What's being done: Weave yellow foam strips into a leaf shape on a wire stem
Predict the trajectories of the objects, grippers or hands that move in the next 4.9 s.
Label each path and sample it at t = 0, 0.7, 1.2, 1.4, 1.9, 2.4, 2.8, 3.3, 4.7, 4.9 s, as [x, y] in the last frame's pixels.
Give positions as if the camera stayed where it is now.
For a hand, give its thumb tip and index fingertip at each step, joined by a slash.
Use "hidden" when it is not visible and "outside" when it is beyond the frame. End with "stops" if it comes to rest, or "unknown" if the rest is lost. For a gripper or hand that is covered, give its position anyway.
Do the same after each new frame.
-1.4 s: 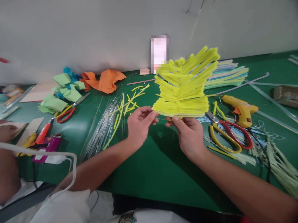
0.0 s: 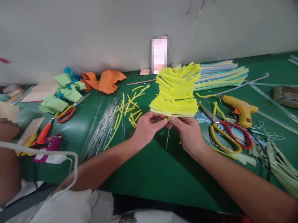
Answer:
yellow woven leaf on wire stem: [175, 92] [176, 92] [181, 89] [183, 88] [181, 90] [179, 91] [178, 92] [177, 92] [171, 97] [172, 95]
left hand: [169, 121]/[164, 118] [164, 115]/[159, 114] [156, 112]/[154, 109] [157, 113]/[156, 108] [157, 114]/[159, 109] [156, 114]/[159, 110] [154, 113]/[157, 111] [154, 114]/[155, 110] [155, 115]/[158, 106] [152, 115]/[159, 105]
right hand: [170, 117]/[170, 124] [171, 116]/[172, 121] [172, 116]/[173, 119] [171, 117]/[172, 119] [173, 116]/[172, 116] [172, 116]/[172, 118] [172, 116]/[175, 123] [172, 115]/[174, 124] [174, 114]/[175, 120] [173, 115]/[176, 121]

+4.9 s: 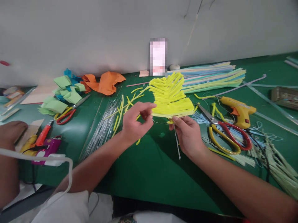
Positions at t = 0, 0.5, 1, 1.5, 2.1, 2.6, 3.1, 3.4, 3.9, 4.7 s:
yellow woven leaf on wire stem: [170, 97] [172, 96] [175, 94] [174, 94] [184, 87] [185, 87] [180, 90] [181, 90] [179, 91] [181, 96]
left hand: [150, 116]/[157, 107] [147, 115]/[158, 107] [153, 114]/[155, 112] [147, 113]/[150, 113] [152, 108]/[153, 113] [158, 112]/[156, 114] [153, 109]/[150, 112] [155, 109]/[151, 106] [154, 108]/[152, 110] [151, 107]/[149, 109]
right hand: [172, 117]/[174, 122] [172, 117]/[173, 122] [175, 116]/[176, 119] [172, 118]/[173, 121] [176, 116]/[176, 118] [177, 115]/[177, 117] [174, 117]/[173, 121] [175, 116]/[175, 121] [174, 117]/[173, 122] [167, 125]/[168, 123]

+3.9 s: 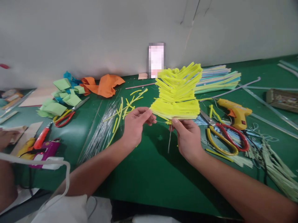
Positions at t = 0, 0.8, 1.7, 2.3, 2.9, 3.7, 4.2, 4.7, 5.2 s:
yellow woven leaf on wire stem: [177, 94] [179, 98] [187, 98] [175, 103] [176, 93] [170, 118] stops
left hand: [152, 110]/[150, 112] [149, 109]/[147, 112] [151, 111]/[148, 109] [153, 112]/[147, 108] [150, 109]/[147, 108] [161, 131]/[165, 130] [162, 130]/[166, 129] [163, 130]/[166, 127] [160, 129]/[165, 126]
right hand: [172, 119]/[172, 124] [165, 127]/[167, 125] [165, 129]/[166, 122] [166, 120]/[166, 114] [166, 120]/[163, 118] [170, 127]/[167, 127] stops

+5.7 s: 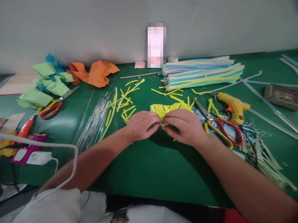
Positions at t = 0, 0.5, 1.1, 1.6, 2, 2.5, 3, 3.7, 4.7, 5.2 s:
yellow woven leaf on wire stem: [169, 111] [169, 110] [171, 109] [171, 108] [171, 110] [169, 109] [171, 106] [166, 104] [170, 101] [170, 100]
left hand: [159, 124]/[161, 122] [160, 124]/[161, 122] [156, 120]/[157, 116] [152, 108]/[154, 113] [155, 110]/[155, 114] [154, 109]/[150, 109] [155, 110]/[152, 109] [150, 104]/[147, 106] [155, 108]/[148, 106] [155, 108]/[148, 106]
right hand: [164, 126]/[163, 125] [168, 126]/[164, 127] [167, 125]/[164, 126] [167, 124]/[163, 124] [162, 128]/[161, 130] [160, 127]/[160, 129] [160, 127]/[159, 127] [153, 127]/[160, 136] [158, 120]/[158, 124] [159, 120]/[160, 122]

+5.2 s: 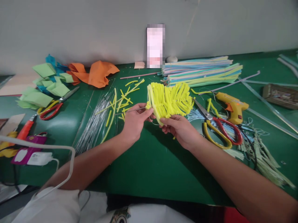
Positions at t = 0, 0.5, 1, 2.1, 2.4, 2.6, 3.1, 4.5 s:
yellow woven leaf on wire stem: [169, 100] [170, 100] [169, 101] [169, 98] [169, 100] [170, 100] [174, 102] [181, 100]
left hand: [155, 108]/[148, 107] [155, 108]/[149, 107] [154, 108]/[148, 106] [159, 112]/[154, 112] [158, 112]/[154, 112] [159, 112]/[155, 112] [160, 112]/[155, 112] [164, 123]/[167, 123]
right hand: [159, 119]/[160, 122] [159, 120]/[161, 122] [159, 119]/[162, 122] [159, 118]/[160, 120] [158, 120]/[159, 120] [158, 122]/[160, 121] [159, 119]/[161, 119] [163, 115]/[167, 119]

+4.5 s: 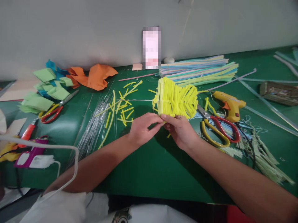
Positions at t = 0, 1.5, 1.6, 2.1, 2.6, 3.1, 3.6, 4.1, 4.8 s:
yellow woven leaf on wire stem: [177, 100] [181, 100] [182, 99] [186, 98] [184, 99] [191, 100] [185, 100] [185, 105] [153, 98]
left hand: [162, 123]/[165, 123] [163, 121]/[152, 122] [164, 121]/[152, 119] [165, 121]/[162, 120] [164, 121]/[158, 125] [127, 95]/[136, 96] [145, 114]/[151, 105] [152, 114]/[156, 111] [154, 110]/[151, 110]
right hand: [160, 115]/[164, 119] [159, 116]/[164, 120] [160, 115]/[164, 120] [162, 114]/[167, 118] [160, 116]/[164, 120] [173, 107]/[175, 112] [169, 112]/[180, 124] [159, 124]/[159, 122] [164, 109]/[162, 112]

